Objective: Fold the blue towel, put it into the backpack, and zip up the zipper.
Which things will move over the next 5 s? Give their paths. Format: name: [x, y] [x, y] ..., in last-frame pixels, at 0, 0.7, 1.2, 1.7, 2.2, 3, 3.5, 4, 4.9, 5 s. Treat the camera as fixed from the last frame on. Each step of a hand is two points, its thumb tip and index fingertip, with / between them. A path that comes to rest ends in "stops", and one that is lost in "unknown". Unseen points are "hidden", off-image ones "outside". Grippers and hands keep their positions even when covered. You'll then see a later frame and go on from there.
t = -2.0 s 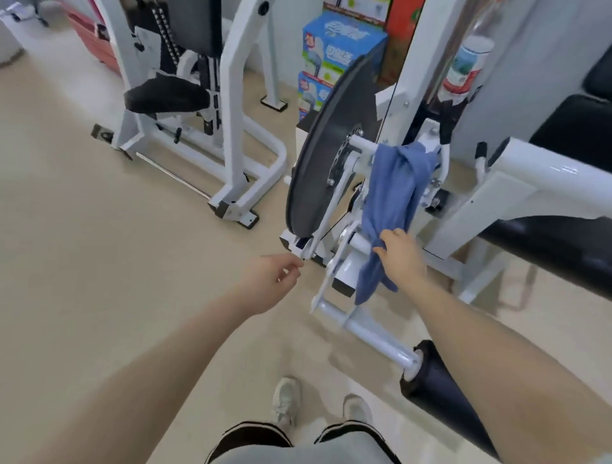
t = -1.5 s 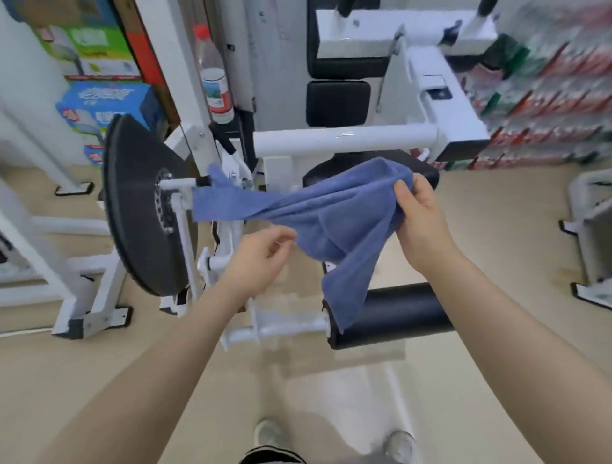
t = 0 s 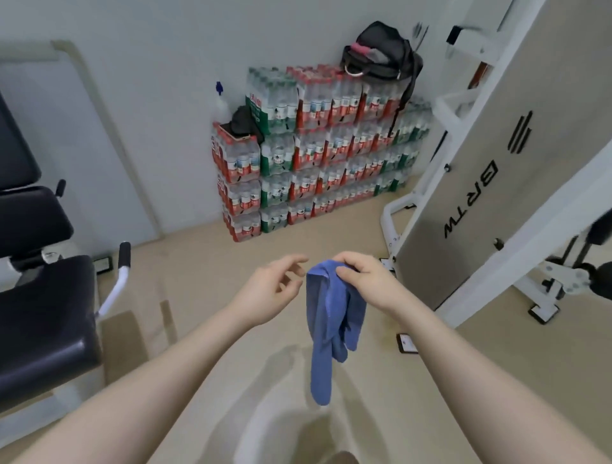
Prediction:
blue towel: [332, 311] [340, 144] [322, 107] [309, 71] [306, 70] [305, 75] [310, 82] [311, 83] [279, 76] [276, 72]
left hand: [298, 277]/[308, 260] [340, 120]/[341, 125] [323, 92]/[321, 100] [287, 50]/[288, 56] [268, 57]/[270, 52] [298, 61]/[299, 62] [305, 65]/[292, 65] [271, 75]/[265, 76] [234, 66]/[235, 73] [228, 57]/[230, 62]
right hand: [337, 267]/[325, 274] [343, 125]/[338, 121] [329, 73]/[323, 72] [330, 43]/[326, 44] [322, 41]/[323, 45] [326, 54]/[330, 55] [329, 53]/[331, 52] [285, 58]/[279, 60] [234, 39]/[236, 42] [228, 37]/[227, 39]

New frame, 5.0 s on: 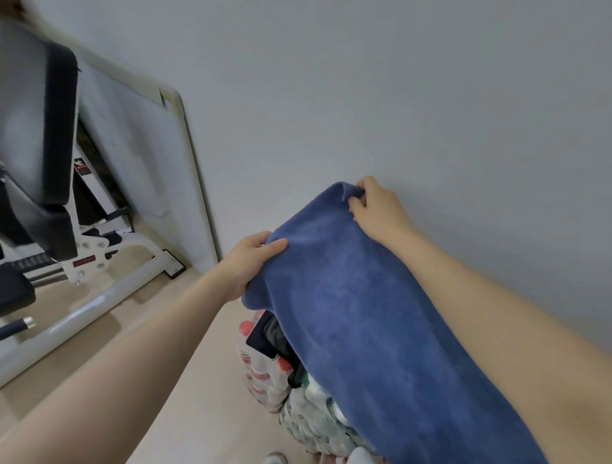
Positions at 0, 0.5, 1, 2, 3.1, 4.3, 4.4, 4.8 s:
blue towel: [387, 354] [434, 388] outside outside [486, 453] outside outside outside
left hand: [290, 239]/[291, 248] [343, 262]/[340, 277] outside outside/[603, 458] [605, 422]/[604, 438] outside outside outside
right hand: [353, 196]/[350, 197] [431, 215]/[429, 219] outside outside outside outside outside outside

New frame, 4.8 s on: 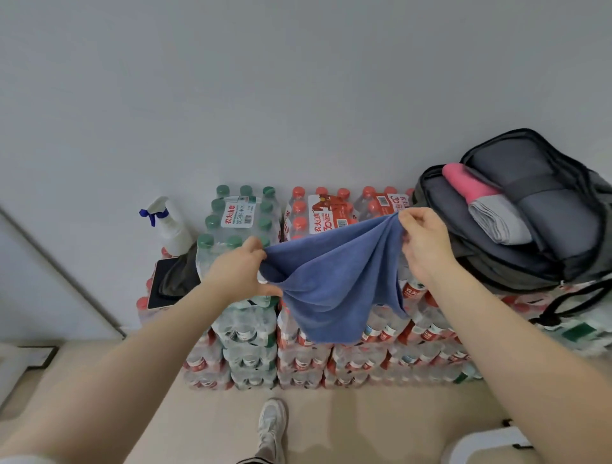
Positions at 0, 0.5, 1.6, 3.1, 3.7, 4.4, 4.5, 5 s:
blue towel: [337, 277] [319, 264] [281, 225] [281, 228] [278, 230] [275, 221] [277, 219] [279, 207]
left hand: [281, 284]/[263, 257] [248, 227]/[241, 239] [217, 169]/[228, 167] [212, 262]/[212, 267] [200, 264]/[208, 267] [196, 258]/[207, 244] [203, 243]/[211, 238] [224, 175]/[229, 185]
right hand: [400, 213]/[400, 213] [404, 208]/[405, 205] [340, 168]/[341, 176] [342, 258]/[339, 265] [339, 266]/[333, 268] [345, 244]/[346, 229] [340, 247]/[343, 229] [338, 192]/[335, 192]

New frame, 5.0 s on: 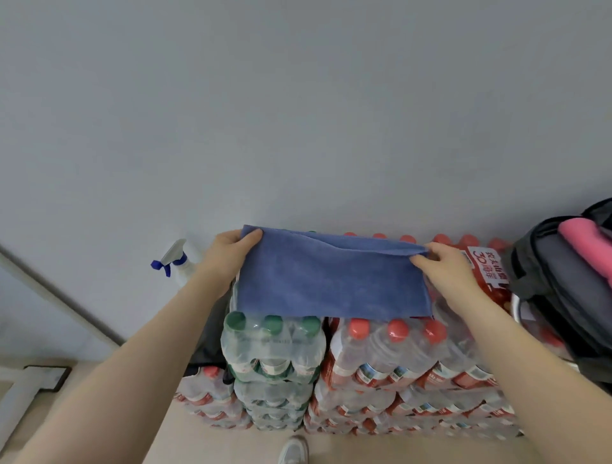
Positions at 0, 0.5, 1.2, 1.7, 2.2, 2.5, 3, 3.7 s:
blue towel: [332, 276] [332, 273] [317, 269] [337, 270] [381, 271] [381, 275] [352, 278] [354, 266]
left hand: [260, 233]/[267, 244] [262, 228]/[254, 238] [308, 258]/[302, 231] [334, 264]/[316, 229] [428, 288]/[407, 249] [403, 269]/[396, 239] [339, 251]/[322, 254] [332, 235]/[339, 238]
right hand: [412, 255]/[406, 254] [404, 243]/[404, 253] [320, 252]/[331, 230] [392, 263]/[412, 255] [437, 257]/[438, 255] [411, 245]/[415, 233] [364, 251]/[368, 259] [364, 257]/[370, 252]

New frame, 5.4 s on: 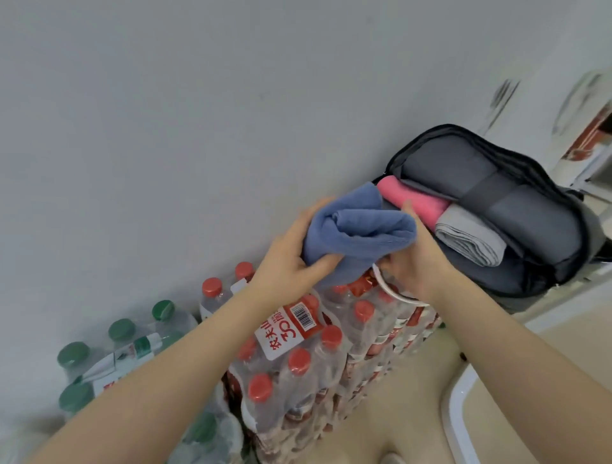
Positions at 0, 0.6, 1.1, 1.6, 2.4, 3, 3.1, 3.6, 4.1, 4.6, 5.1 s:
blue towel: [356, 232] [440, 237] [475, 212] [491, 224] [494, 226] [487, 238] [487, 238] [487, 238] hidden hidden hidden
gray backpack: [488, 218] [510, 218] [501, 224] [515, 215] [502, 216] [501, 219] [507, 219] [499, 220] [500, 214] [490, 218] [492, 220]
left hand: [340, 245]/[342, 199] [429, 203]/[425, 158] [445, 183]/[461, 151] [503, 243]/[487, 203] [479, 217]/[479, 180] [496, 200]/[481, 198] [501, 182]/[488, 179] [499, 169]/[497, 160] [442, 244]/[455, 202] [476, 252]/[464, 236] [538, 298]/[526, 300]
right hand: [390, 200]/[355, 215] [459, 189]/[452, 182] [483, 192]/[476, 160] [505, 163]/[502, 140] [514, 189]/[504, 179] [508, 210]/[519, 205] [507, 201]/[516, 200] [493, 198]/[506, 161] [493, 242]/[491, 222] [451, 325]/[446, 315] [538, 286]/[531, 277]

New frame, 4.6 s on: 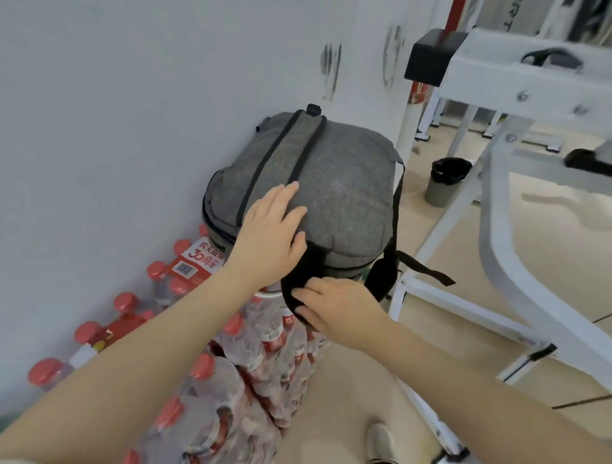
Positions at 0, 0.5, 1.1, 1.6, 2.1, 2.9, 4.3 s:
gray backpack: [306, 196] [319, 193] [323, 199] [304, 204] [316, 197] [326, 192] [294, 200]
left hand: [301, 233]/[296, 217] [370, 253]/[369, 255] [337, 257]/[339, 251] [314, 263]/[312, 261] [347, 267]/[318, 261] [314, 296]/[319, 285] [209, 200]/[208, 220]
right hand: [304, 309]/[302, 299] [379, 238]/[374, 230] [364, 268]/[372, 276] [340, 286]/[332, 291] [366, 199]/[365, 197] [344, 253]/[333, 241] [189, 192]/[199, 188]

